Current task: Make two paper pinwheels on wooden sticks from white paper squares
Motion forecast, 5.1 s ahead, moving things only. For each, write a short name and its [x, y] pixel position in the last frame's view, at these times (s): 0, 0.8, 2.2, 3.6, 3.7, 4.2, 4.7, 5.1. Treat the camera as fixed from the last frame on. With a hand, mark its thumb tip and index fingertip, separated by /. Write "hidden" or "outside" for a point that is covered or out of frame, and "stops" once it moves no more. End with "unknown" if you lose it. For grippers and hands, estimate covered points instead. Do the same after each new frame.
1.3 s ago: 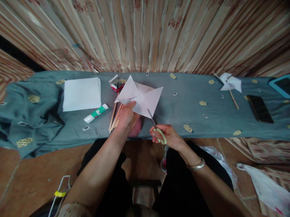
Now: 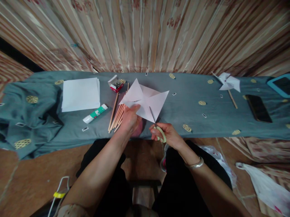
white paper square with diagonal cuts: [145, 101] [147, 102] [146, 104] [152, 108] [157, 110] [158, 111] [154, 110] [153, 111]
green-handled scissors: [157, 128] [157, 127] [157, 127] [192, 119] [194, 113] [192, 106] stops
left hand: [142, 105]/[139, 94] [143, 106]/[142, 99] [144, 108]/[143, 100] [148, 110]/[147, 103] [152, 113]/[151, 107] [151, 110]/[148, 100] [152, 126]/[155, 117] [152, 127]/[153, 117]
right hand: [149, 132]/[150, 133] [149, 131]/[151, 132] [148, 130]/[152, 129] [184, 121]/[187, 116] [188, 117]/[194, 111] [191, 107]/[191, 102] [162, 115]/[159, 108] [159, 117]/[157, 111]

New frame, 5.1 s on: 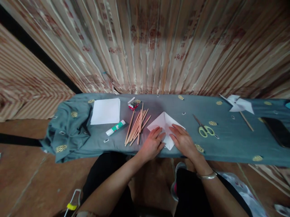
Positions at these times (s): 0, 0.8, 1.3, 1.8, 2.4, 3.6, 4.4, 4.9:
white paper square with diagonal cuts: [165, 128] [164, 129] [168, 126] [167, 126] [166, 124] [163, 123] stops
green and white glue stick: [116, 128] [116, 128] [175, 134] [182, 121] [178, 122] [174, 123] stops
left hand: [165, 143]/[166, 134] [113, 132]/[113, 129] [172, 142]/[172, 137] [158, 135]/[166, 130] [168, 138]/[169, 135] stops
right hand: [171, 134]/[169, 128] [171, 130]/[169, 125] [175, 135]/[171, 132] [178, 120]/[177, 121] [171, 122]/[172, 124] [167, 125]/[168, 123] stops

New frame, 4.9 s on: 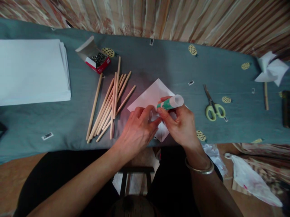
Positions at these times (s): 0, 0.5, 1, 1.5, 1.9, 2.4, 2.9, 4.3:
white paper square with diagonal cuts: [153, 101] [153, 102] [155, 103] [157, 103] [157, 104] [157, 103] [156, 103] [166, 116]
green and white glue stick: [170, 103] [169, 106] [172, 107] [176, 107] [177, 106] [178, 103] [176, 100] [193, 103]
left hand: [157, 126]/[159, 120] [156, 126]/[161, 118] [156, 126]/[160, 119] [157, 126]/[160, 120] [157, 126]/[160, 119] [157, 126]/[160, 120] [156, 126]/[159, 120] [141, 121]/[150, 97]
right hand: [159, 110]/[160, 101] [159, 112]/[158, 104] [161, 113]/[162, 105] [164, 113]/[164, 105] [165, 112]/[166, 104] [165, 109]/[166, 102] [163, 107]/[164, 100] [200, 100]/[183, 99]

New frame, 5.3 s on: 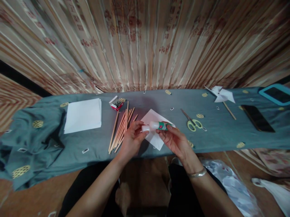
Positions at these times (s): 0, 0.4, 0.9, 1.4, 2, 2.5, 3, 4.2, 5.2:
green and white glue stick: [162, 126] [162, 130] [157, 131] [156, 131] [156, 134] [151, 138] [148, 141] [106, 134] [106, 134]
left hand: [150, 132]/[145, 125] [150, 135]/[148, 127] [138, 124]/[138, 121] [143, 129]/[142, 124] [149, 136]/[146, 127] [147, 136]/[145, 125] [147, 140]/[143, 126] [151, 148]/[157, 137] [151, 135]/[152, 136]
right hand: [167, 126]/[163, 123] [168, 131]/[164, 126] [163, 137]/[161, 131] [159, 138]/[158, 131] [156, 142]/[157, 134] [154, 139]/[150, 138] [151, 139]/[142, 145] [167, 146]/[162, 132] [160, 143]/[160, 131]

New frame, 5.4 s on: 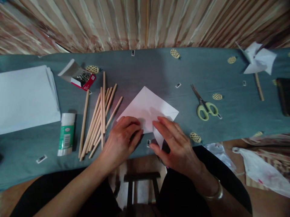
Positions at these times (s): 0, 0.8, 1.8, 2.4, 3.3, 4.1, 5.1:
white paper square with diagonal cuts: [148, 112] [147, 111] [147, 110] [147, 111] [152, 117] [152, 124] [149, 120]
left hand: [142, 130]/[142, 132] [142, 128]/[141, 132] [142, 127]/[141, 131] [142, 127]/[141, 132] [142, 128]/[141, 130] [152, 153]/[153, 140] [147, 148]/[154, 138]
right hand: [153, 144]/[154, 124] [147, 144]/[150, 124] [141, 141]/[147, 119] [142, 149]/[150, 114] [169, 109]/[168, 100] [172, 139]/[176, 123] [159, 133]/[157, 134]

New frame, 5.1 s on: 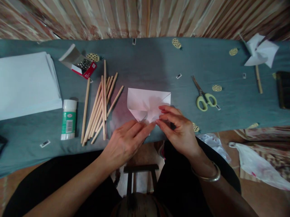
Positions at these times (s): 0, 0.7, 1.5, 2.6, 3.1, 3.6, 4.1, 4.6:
left hand: [146, 135]/[154, 125] [146, 137]/[153, 128] [147, 136]/[153, 128] [143, 126]/[151, 116] [144, 123]/[150, 115] [142, 121]/[149, 111] [143, 122]/[148, 114] [148, 133]/[150, 126]
right hand: [158, 121]/[156, 122] [158, 122]/[153, 119] [157, 124]/[148, 117] [155, 123]/[148, 114] [155, 123]/[148, 113] [156, 124]/[148, 112] [152, 121]/[145, 113] [163, 118]/[154, 105]

